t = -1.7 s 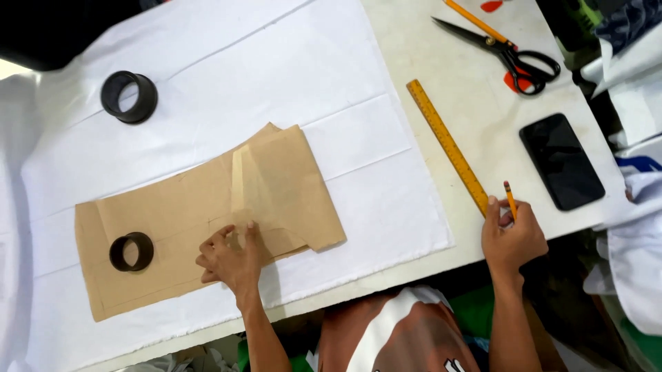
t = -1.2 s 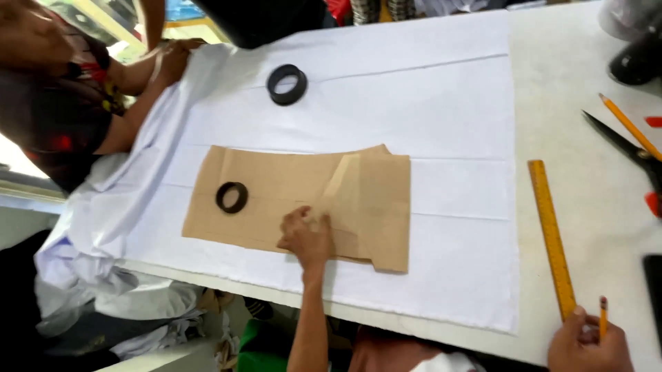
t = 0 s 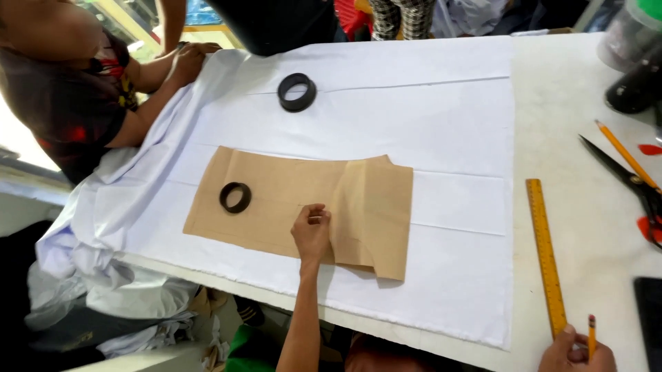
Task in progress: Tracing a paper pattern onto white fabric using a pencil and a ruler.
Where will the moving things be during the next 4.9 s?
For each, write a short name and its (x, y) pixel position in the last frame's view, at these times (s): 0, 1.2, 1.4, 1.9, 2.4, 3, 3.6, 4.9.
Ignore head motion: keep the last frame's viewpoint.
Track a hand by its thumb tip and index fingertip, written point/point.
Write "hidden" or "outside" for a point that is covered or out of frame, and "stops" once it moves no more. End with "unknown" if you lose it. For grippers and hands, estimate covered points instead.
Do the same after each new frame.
yellow ruler: (546, 258) (544, 248) (558, 257) (586, 300) (465, 267) (446, 276) (451, 280) (444, 284)
yellow pencil with eraser: (592, 339) (576, 329) (574, 340) outside (396, 310) (371, 307) (386, 266) (372, 268)
brown paper pattern: (302, 210) (347, 221) (348, 222) (352, 215) stops
left hand: (324, 214)/(324, 209) (447, 251)/(468, 253) (452, 253)/(474, 251) (441, 245)/(457, 247) (424, 284)/(443, 274) (412, 271)/(420, 263) (436, 262)/(446, 262) (425, 279)/(451, 287)
right hand: (572, 327)/(576, 342) (547, 325)/(570, 337) (552, 336)/(565, 352) outside (372, 289)/(382, 293) (369, 299)/(376, 303) (376, 267)/(395, 264) (366, 270)/(389, 269)

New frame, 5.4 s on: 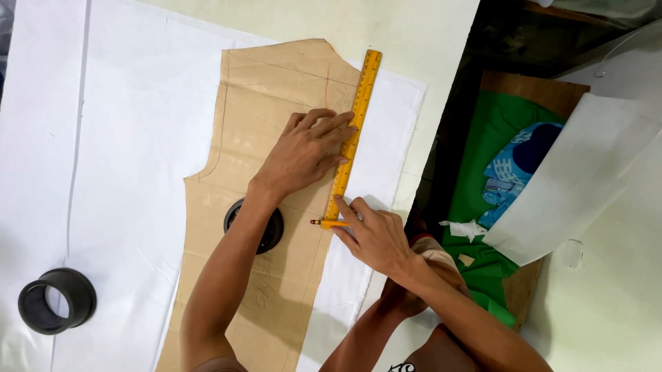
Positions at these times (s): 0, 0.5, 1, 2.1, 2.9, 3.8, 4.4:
yellow pencil with eraser: (331, 223) (332, 226) (331, 226) (331, 227) (401, 120) (392, 174) (386, 136)
left hand: (345, 158)/(356, 131) (345, 162)/(355, 131) (346, 162)/(358, 133) (339, 173)/(355, 134) (334, 175)/(352, 135) stops
right hand: (334, 226)/(334, 199) (336, 228)/(334, 202) (333, 228)/(334, 200) (336, 229)/(335, 203) (394, 121)/(394, 101) (383, 171)/(369, 160) (379, 138)/(373, 123)

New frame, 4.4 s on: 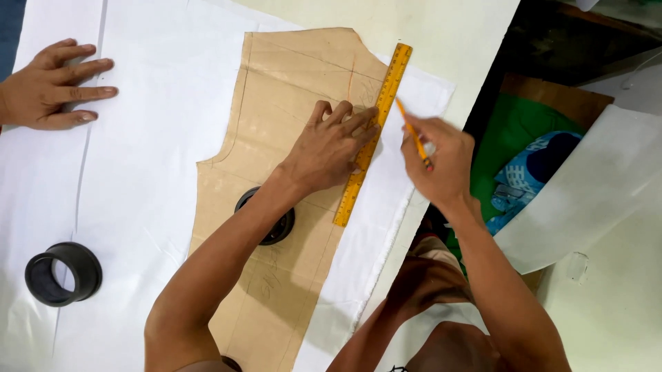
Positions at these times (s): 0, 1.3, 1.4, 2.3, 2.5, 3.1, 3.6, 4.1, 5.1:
yellow ruler: (373, 134) (366, 136) (366, 133) (392, 147) (364, 98) outside outside stops
yellow pencil with eraser: (414, 133) (633, 24) outside (438, 143) (418, 97) outside outside outside outside
brown paper pattern: (269, 225) (269, 225) (269, 225) (269, 225) (269, 225) (269, 225) (269, 225) (269, 225) (262, 256)
left hand: (353, 169)/(373, 131) (373, 147)/(359, 158) (357, 156)/(358, 156) (421, 201)/(412, 194) (410, 228)/(411, 224) (450, 154)/(453, 155) (377, 53)/(370, 66) (446, 92)/(444, 98) (370, 92)/(373, 96)
right hand: (407, 134)/(402, 118) outside/(602, 48) outside/(616, 13) (442, 162)/(437, 161) (427, 115)/(420, 111) outside outside outside outside

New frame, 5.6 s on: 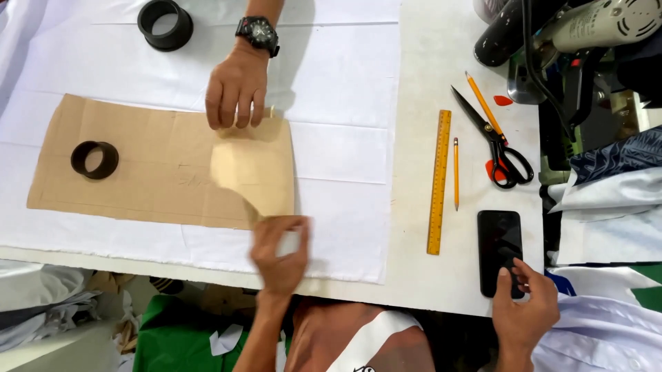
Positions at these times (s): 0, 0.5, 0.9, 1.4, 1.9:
brown paper pattern: (176, 167) (197, 168) (217, 173) stops
left hand: (304, 221)/(303, 221) (293, 218)/(277, 207) (392, 205)/(372, 170) (390, 188)/(385, 192) (400, 193)/(386, 191)
right hand: (506, 270)/(517, 260) (452, 239)/(455, 229) (413, 239)/(417, 228) (447, 244)/(449, 235) (441, 250)/(443, 241)

